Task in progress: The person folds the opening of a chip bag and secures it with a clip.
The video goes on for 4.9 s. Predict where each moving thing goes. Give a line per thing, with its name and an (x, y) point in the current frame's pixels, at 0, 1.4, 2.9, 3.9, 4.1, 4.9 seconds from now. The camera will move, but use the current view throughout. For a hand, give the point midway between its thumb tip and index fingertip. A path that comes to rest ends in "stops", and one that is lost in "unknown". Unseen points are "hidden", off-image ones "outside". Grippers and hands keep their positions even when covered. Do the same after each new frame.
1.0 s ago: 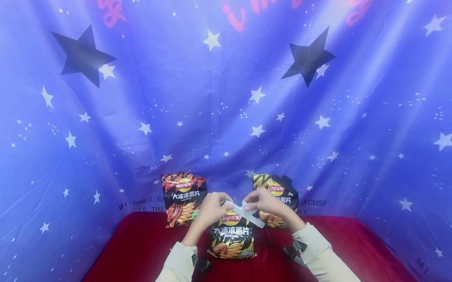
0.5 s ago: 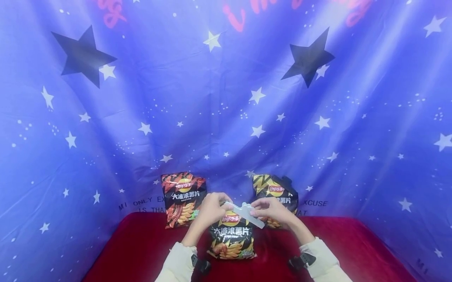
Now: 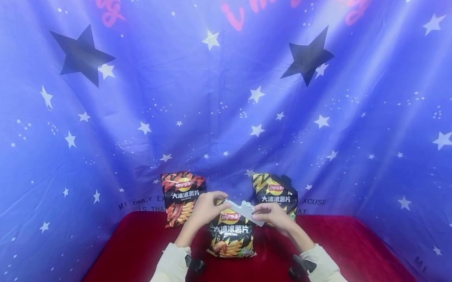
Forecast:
yellow and black chip bag: (232, 232) (231, 226) (235, 199) stops
white bag clip: (245, 211) (246, 206) (249, 186) stops
left hand: (235, 201) (217, 212) (224, 192) (225, 195) (226, 195) (213, 187)
right hand: (258, 216) (261, 212) (263, 192) (263, 191) (263, 191) (260, 181)

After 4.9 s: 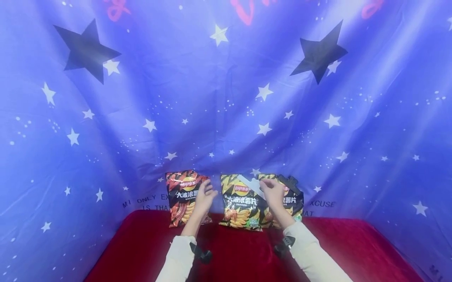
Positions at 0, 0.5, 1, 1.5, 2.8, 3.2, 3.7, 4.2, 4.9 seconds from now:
red and black chip bag: (189, 198) (189, 198) (189, 198) (190, 199) (191, 194) (199, 188) (221, 188) (232, 194) (238, 205)
left hand: (218, 187) (178, 185) (171, 199) (173, 206) (177, 200) (185, 195) (205, 194) (216, 201) (223, 212)
right hand: (266, 182) (233, 183) (223, 190) (219, 194) (220, 193) (230, 188) (251, 190) (262, 197) (268, 210)

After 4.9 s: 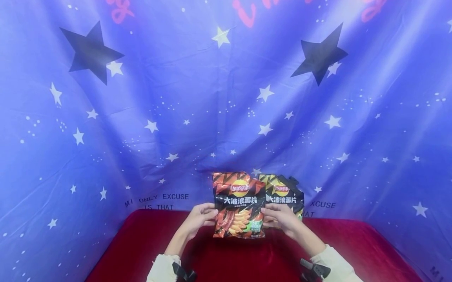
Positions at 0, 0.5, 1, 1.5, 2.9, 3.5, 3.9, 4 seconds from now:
red and black chip bag: (239, 204) (239, 215) (237, 220) stops
left hand: (224, 211) (224, 221) (223, 225) (222, 227) (252, 202) stops
right hand: (268, 210) (266, 222) (267, 226) (265, 217) (254, 203) stops

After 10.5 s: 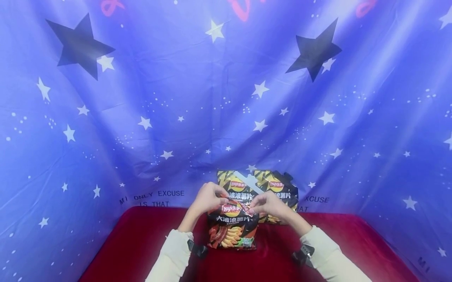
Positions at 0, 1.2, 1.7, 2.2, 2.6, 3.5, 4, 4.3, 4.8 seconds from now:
black bag clip: hidden (312, 263) (312, 263) (312, 262) (298, 248) (273, 205) (271, 204) (267, 203) (258, 204)
right hand: (256, 211) (315, 256) unknown

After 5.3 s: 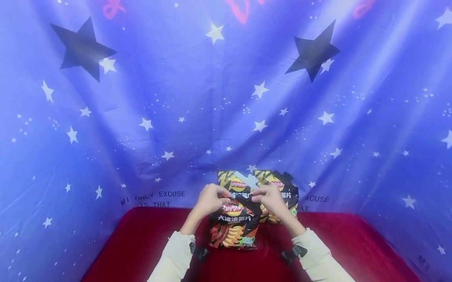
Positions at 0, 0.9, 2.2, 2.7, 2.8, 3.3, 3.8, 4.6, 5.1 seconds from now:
red and black chip bag: (234, 220) (234, 220) (235, 220) (234, 220) (234, 220) (234, 219) (234, 217) (212, 191) (201, 192)
black bag clip: (248, 203) (244, 204) (244, 204) (244, 204) (245, 204) (246, 203) (247, 201) (226, 175) (214, 176)
left hand: (236, 200) (236, 201) (240, 198) (240, 197) (238, 195) (217, 204) (218, 211) (197, 184) (186, 185)
right hand: (258, 197) (251, 199) (251, 198) (260, 211) (260, 212) (262, 212) (263, 210) (244, 185) (230, 186)

